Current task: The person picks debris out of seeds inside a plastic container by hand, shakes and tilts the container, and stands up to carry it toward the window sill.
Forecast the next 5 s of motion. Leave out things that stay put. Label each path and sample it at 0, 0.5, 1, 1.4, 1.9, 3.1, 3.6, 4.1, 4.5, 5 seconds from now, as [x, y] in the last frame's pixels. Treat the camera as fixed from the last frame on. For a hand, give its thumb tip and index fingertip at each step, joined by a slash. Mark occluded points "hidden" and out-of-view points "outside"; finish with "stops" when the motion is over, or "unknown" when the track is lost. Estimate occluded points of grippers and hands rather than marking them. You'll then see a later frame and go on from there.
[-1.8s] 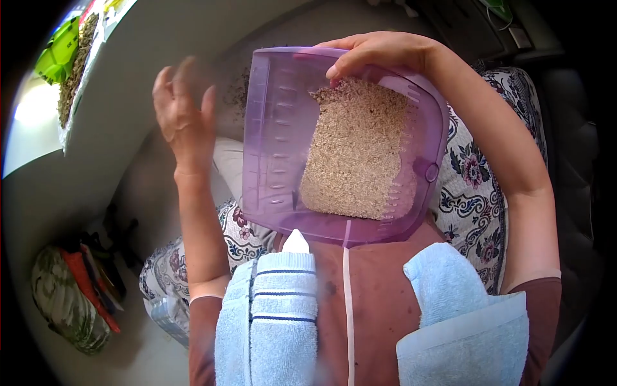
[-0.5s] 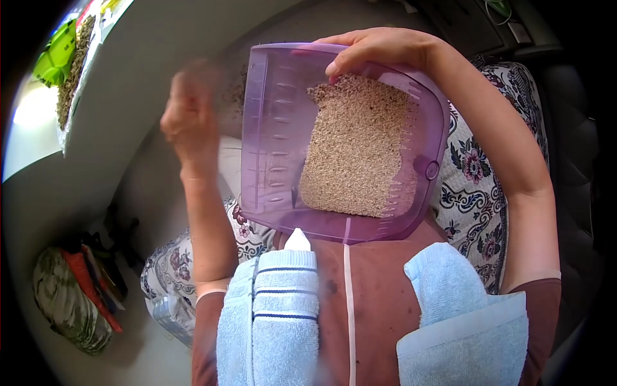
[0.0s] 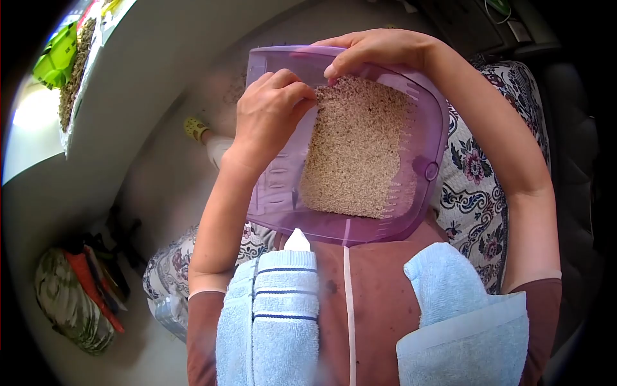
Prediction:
purple plastic dustpan-shaped container with seeds: [342, 144] [343, 142] [344, 143] [345, 143] [343, 144] [293, 113] [306, 109] [302, 109] [304, 105] [296, 109]
left hand: [307, 101]/[309, 93] [209, 93]/[201, 67] [324, 98]/[322, 90] [265, 78]/[259, 69] [295, 73]/[278, 38] [213, 118]/[235, 105] [230, 112]/[247, 99] [229, 115]/[241, 102] [227, 107]/[238, 95] [224, 121]/[234, 105]
right hand: [329, 76]/[305, 60] [330, 75]/[305, 56] [334, 74]/[309, 59] [333, 75]/[309, 60] [333, 77]/[306, 58] [342, 69]/[338, 49] [353, 65]/[345, 49] [353, 61]/[348, 47] [359, 64]/[352, 51] [349, 73]/[348, 52]

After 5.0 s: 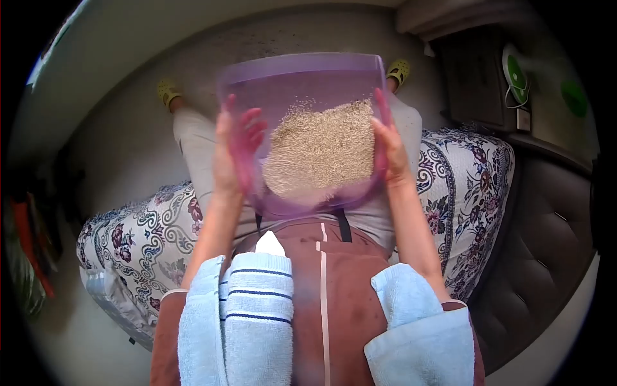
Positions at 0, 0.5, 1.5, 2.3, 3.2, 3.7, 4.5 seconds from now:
purple plastic dustpan-shaped container with seeds: [305, 132] [292, 132] [304, 130] [298, 139] [299, 139] [306, 132] [347, 192]
left hand: [223, 116]/[236, 98] [202, 108]/[223, 93] [226, 101]/[240, 87] [204, 111]/[226, 97] [211, 122]/[229, 104] [213, 127]/[227, 110] [319, 103]/[330, 93]
right hand: [373, 118]/[377, 91] [355, 121]/[363, 93] [371, 114]/[372, 92] [366, 118]/[360, 99] [370, 116]/[361, 95] [373, 96]/[362, 77] [391, 139]/[358, 102]

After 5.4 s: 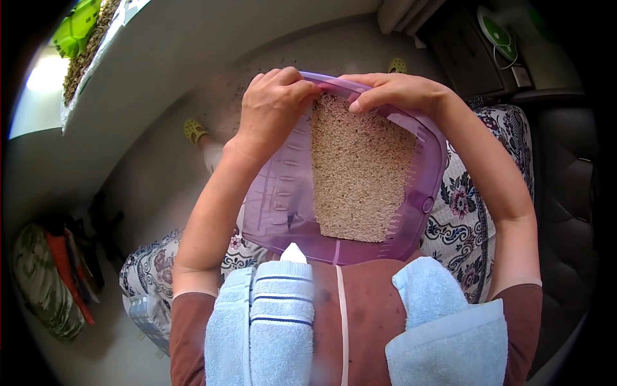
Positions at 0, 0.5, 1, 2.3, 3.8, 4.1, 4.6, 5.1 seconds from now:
purple plastic dustpan-shaped container with seeds: [343, 170] [343, 170] [340, 169] [351, 163] [310, 127] [307, 114] stops
left hand: [312, 95]/[314, 88] [294, 97]/[295, 91] [271, 92]/[271, 88] [224, 109]/[227, 107] [220, 118]/[238, 101] [204, 115]/[218, 90] [201, 114]/[207, 88] [197, 112]/[205, 84]
right hand: [353, 109]/[327, 92] [349, 111]/[322, 93] [349, 111]/[321, 94] [376, 106]/[348, 89] [392, 112]/[377, 89] [397, 115]/[386, 85] [398, 122]/[389, 91] [408, 123]/[395, 89]

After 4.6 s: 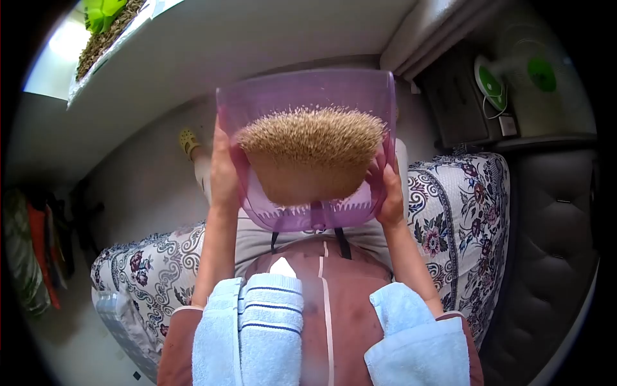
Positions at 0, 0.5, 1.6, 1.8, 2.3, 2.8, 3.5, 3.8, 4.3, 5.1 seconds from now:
purple plastic dustpan-shaped container with seeds: [308, 149] [308, 149] [316, 165] [325, 127] [318, 132] [313, 144] [307, 137] [317, 159] [304, 117] [306, 157]
left hand: [217, 128]/[224, 105] [215, 126]/[224, 100] [234, 127]/[240, 111] [190, 125]/[206, 91] [200, 120]/[216, 94] [211, 121]/[221, 100] [202, 124]/[209, 98] [248, 122]/[246, 100] [185, 134]/[195, 103] [226, 131]/[232, 112]
right hand: [385, 164]/[380, 136] [393, 166]/[387, 135] [391, 158]/[377, 140] [429, 165]/[418, 120] [410, 159]/[398, 126] [402, 156]/[389, 125] [395, 158]/[389, 130] [393, 165]/[378, 142] [395, 161]/[394, 112] [382, 159]/[369, 139]

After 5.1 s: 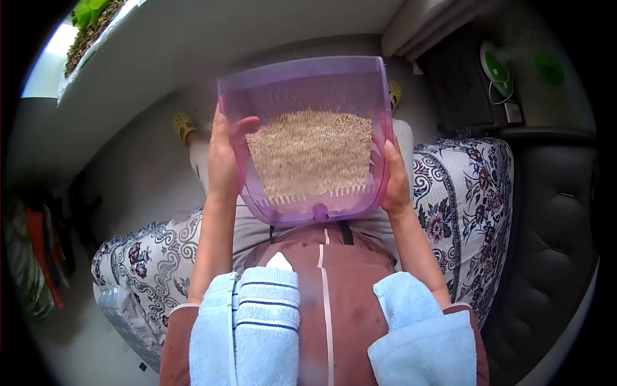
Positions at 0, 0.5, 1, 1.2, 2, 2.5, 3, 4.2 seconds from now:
purple plastic dustpan-shaped container with seeds: [307, 140] [311, 133] [310, 136] [311, 146] [315, 125] [316, 122] [306, 106] [314, 135]
left hand: [218, 114]/[225, 94] [219, 110]/[226, 90] [215, 115]/[224, 93] [218, 107]/[231, 89] [205, 107]/[215, 85] [202, 105]/[211, 81] [173, 121]/[187, 83] [216, 116]/[222, 94]
right hand: [389, 142]/[375, 120] [394, 145]/[383, 116] [395, 151]/[386, 120] [396, 142]/[381, 119] [404, 142]/[396, 110] [402, 147]/[398, 116] [407, 139]/[400, 100] [401, 149]/[388, 123]

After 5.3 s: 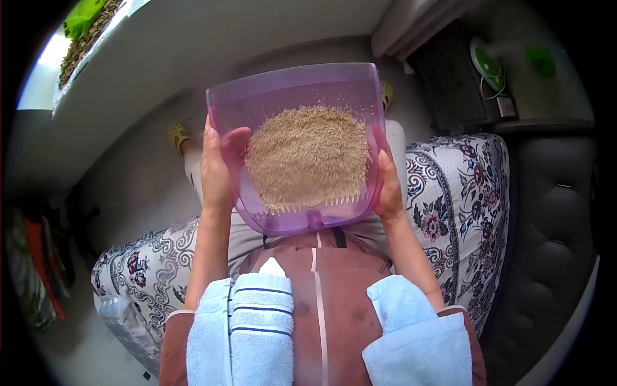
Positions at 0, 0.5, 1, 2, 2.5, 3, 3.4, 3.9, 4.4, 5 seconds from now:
purple plastic dustpan-shaped container with seeds: [299, 148] [291, 146] [297, 149] [284, 139] [285, 149] [293, 150] [292, 148] [297, 150] [280, 150] [275, 153]
left hand: [208, 131]/[214, 110] [197, 138]/[203, 117] [206, 131]/[212, 111] [196, 126]/[202, 110] [206, 124]/[212, 111] [222, 128]/[228, 114] [221, 131]/[227, 114] [225, 136]/[225, 123] [207, 142]/[211, 131] [208, 135]/[214, 123]
right hand: [379, 155]/[367, 129] [377, 153]/[362, 124] [381, 154]/[366, 126] [354, 140]/[354, 107] [350, 138]/[343, 116] [360, 135]/[351, 118] [357, 139]/[349, 117] [364, 138]/[352, 118] [343, 143]/[339, 119] [338, 139]/[332, 122]

